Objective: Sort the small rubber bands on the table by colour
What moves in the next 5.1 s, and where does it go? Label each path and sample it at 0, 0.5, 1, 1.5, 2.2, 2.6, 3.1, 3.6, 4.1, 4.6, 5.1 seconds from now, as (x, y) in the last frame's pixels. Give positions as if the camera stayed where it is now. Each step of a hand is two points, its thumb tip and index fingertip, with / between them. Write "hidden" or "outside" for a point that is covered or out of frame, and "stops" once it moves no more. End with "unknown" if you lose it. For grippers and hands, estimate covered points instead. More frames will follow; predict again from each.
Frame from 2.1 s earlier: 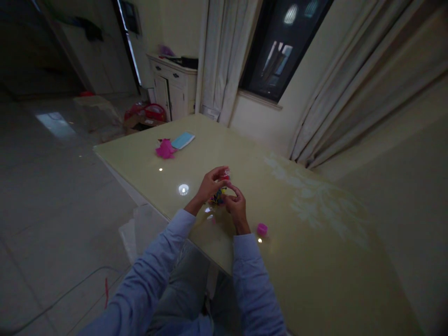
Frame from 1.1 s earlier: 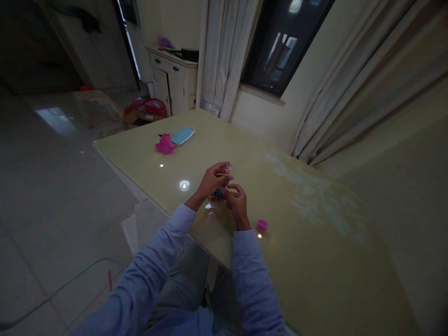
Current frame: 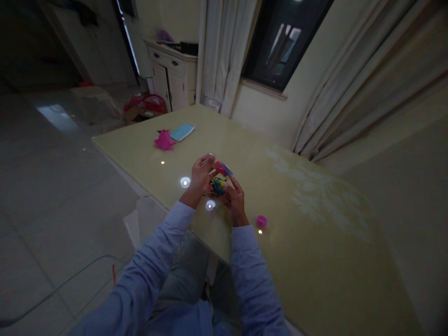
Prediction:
left hand: (214, 156)/(212, 156) (224, 163)/(219, 163) (215, 157)/(212, 158) (220, 158)/(214, 155) (220, 160)/(214, 161) (221, 162)/(216, 162) (215, 157)/(212, 159) (225, 166)/(221, 151) (228, 172)/(228, 157) (227, 169)/(228, 155) (225, 162)/(223, 149)
right hand: (225, 184)/(227, 174) (222, 188)/(223, 174) (226, 184)/(225, 182) (229, 181)/(228, 180) (223, 188)/(219, 177) (219, 190)/(218, 176) (222, 186)/(219, 183) (225, 185)/(226, 180) (218, 187)/(222, 187) (220, 187)/(223, 186) (226, 183)/(229, 184)

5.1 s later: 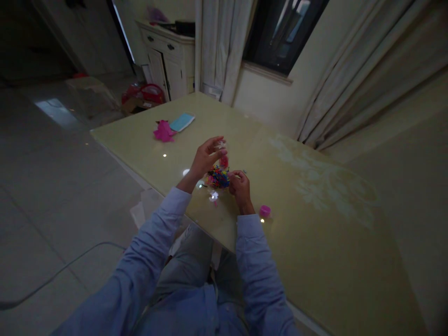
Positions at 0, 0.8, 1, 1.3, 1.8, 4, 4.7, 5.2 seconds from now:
clear plastic bottle: (223, 156) (224, 163) (225, 161) (222, 154) (233, 164) (221, 152) (240, 188) (271, 203)
left hand: (226, 151)/(224, 138) (224, 154)/(219, 151) (222, 152)/(218, 147) (220, 145)/(215, 136) (232, 155)/(229, 145) (214, 142)/(208, 140) (226, 188)/(233, 181) (252, 207)/(260, 202)
right hand: (228, 173)/(231, 175) (227, 177)/(222, 164) (231, 176)/(224, 165) (232, 174)/(226, 166) (241, 172)/(231, 164) unknown

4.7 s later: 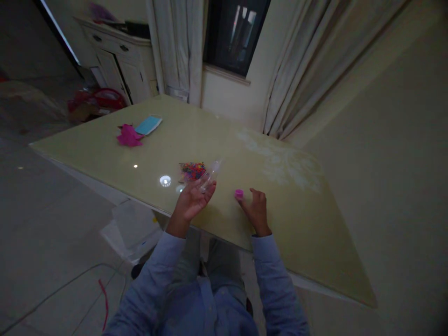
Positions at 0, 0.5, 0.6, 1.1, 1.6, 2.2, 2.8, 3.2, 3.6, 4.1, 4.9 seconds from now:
clear plastic bottle: (211, 175) (237, 181) (244, 185) (273, 181) (284, 184) stops
pink bottle cap: (239, 194) (244, 198) (253, 202) (292, 198) (297, 198) stops
left hand: (200, 179)/(206, 172) (225, 190)/(232, 185) (235, 194)/(238, 185) (273, 190)/(270, 181) (280, 193)/(279, 183) (278, 194)/(275, 179) (216, 172)/(205, 155) (206, 174)/(203, 166) (199, 158)/(198, 152) (184, 157)/(182, 148) (194, 174)/(183, 160)
right hand: (239, 196)/(248, 189) (251, 198)/(252, 200) (260, 199)/(260, 201) (299, 196)/(300, 200) (302, 193)/(301, 195) (304, 202)/(307, 200) (280, 198)/(283, 196) (250, 196)/(252, 191) (234, 191)/(234, 186) (195, 199)/(200, 180) (215, 170)/(217, 163)

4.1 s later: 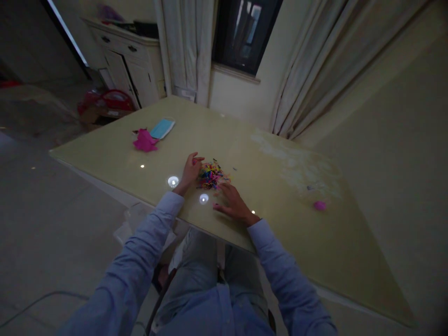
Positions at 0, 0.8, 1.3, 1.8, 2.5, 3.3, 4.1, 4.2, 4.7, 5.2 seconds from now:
small black rubber band: hidden hidden hidden hidden (210, 189) (330, 228) (307, 231) stops
left hand: (201, 162)/(198, 153) (212, 180)/(199, 165) (221, 201)/(221, 192) (214, 196)/(215, 195) (210, 190)/(208, 191) (323, 226)/(315, 222) (300, 227)/(300, 227) (297, 226)/(299, 224) (251, 214)/(250, 215) (239, 216)/(240, 217)
right hand: (215, 207)/(218, 186) (231, 175)/(232, 167) (251, 190)/(248, 185) (274, 214)/(270, 209) (272, 215)/(268, 210) (302, 244)/(297, 238) (297, 244)/(293, 238) (297, 243)/(293, 238) (295, 231)/(291, 228) (217, 188)/(213, 184)

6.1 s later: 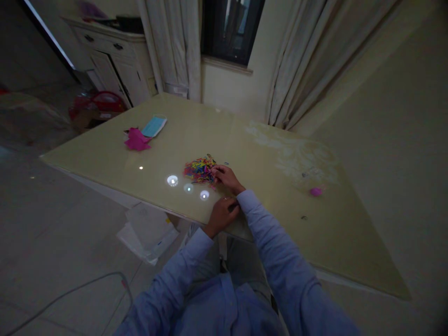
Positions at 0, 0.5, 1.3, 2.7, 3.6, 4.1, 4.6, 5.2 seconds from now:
small black rubber band: (212, 169) (246, 182) (306, 219) (303, 222) stops
small black rubber band: hidden hidden hidden hidden (255, 194) (305, 218) (300, 225) (300, 225)
left hand: (237, 207)/(238, 208) (238, 205)/(239, 208) (238, 205)/(236, 205) (189, 183)/(190, 183) (253, 199)/(250, 201) (300, 216)/(298, 217) (282, 214)/(283, 213) (237, 218)/(239, 217)
right hand: (211, 170)/(211, 172) (252, 183)/(250, 182) (314, 224)/(309, 223) (281, 222)/(278, 219) (281, 222)/(277, 219) (275, 232)/(270, 233) (275, 232)/(271, 234) (214, 187)/(213, 183)

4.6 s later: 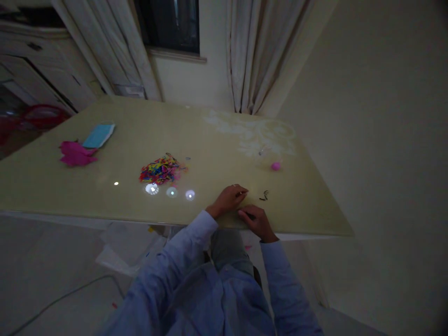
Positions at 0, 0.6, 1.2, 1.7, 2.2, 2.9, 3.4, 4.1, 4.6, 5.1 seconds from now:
small black rubber band: hidden hidden hidden hidden (169, 177) (203, 182) (258, 190) (263, 196) stops
left hand: (245, 194)/(248, 193) (204, 209)/(207, 208) (204, 208)/(205, 207) (203, 208)/(205, 208) (203, 209)/(204, 208) (203, 206)/(204, 209) (201, 204)/(205, 202) (164, 182)/(166, 179) (168, 179)/(170, 179) (169, 174)/(171, 174)
right hand: (239, 212)/(238, 215) (175, 185)/(174, 181) (164, 182)/(166, 182) (170, 181)/(169, 180) (168, 179)/(168, 181) (201, 187)/(203, 186) (259, 192)/(259, 192) (270, 200)/(270, 197) stops

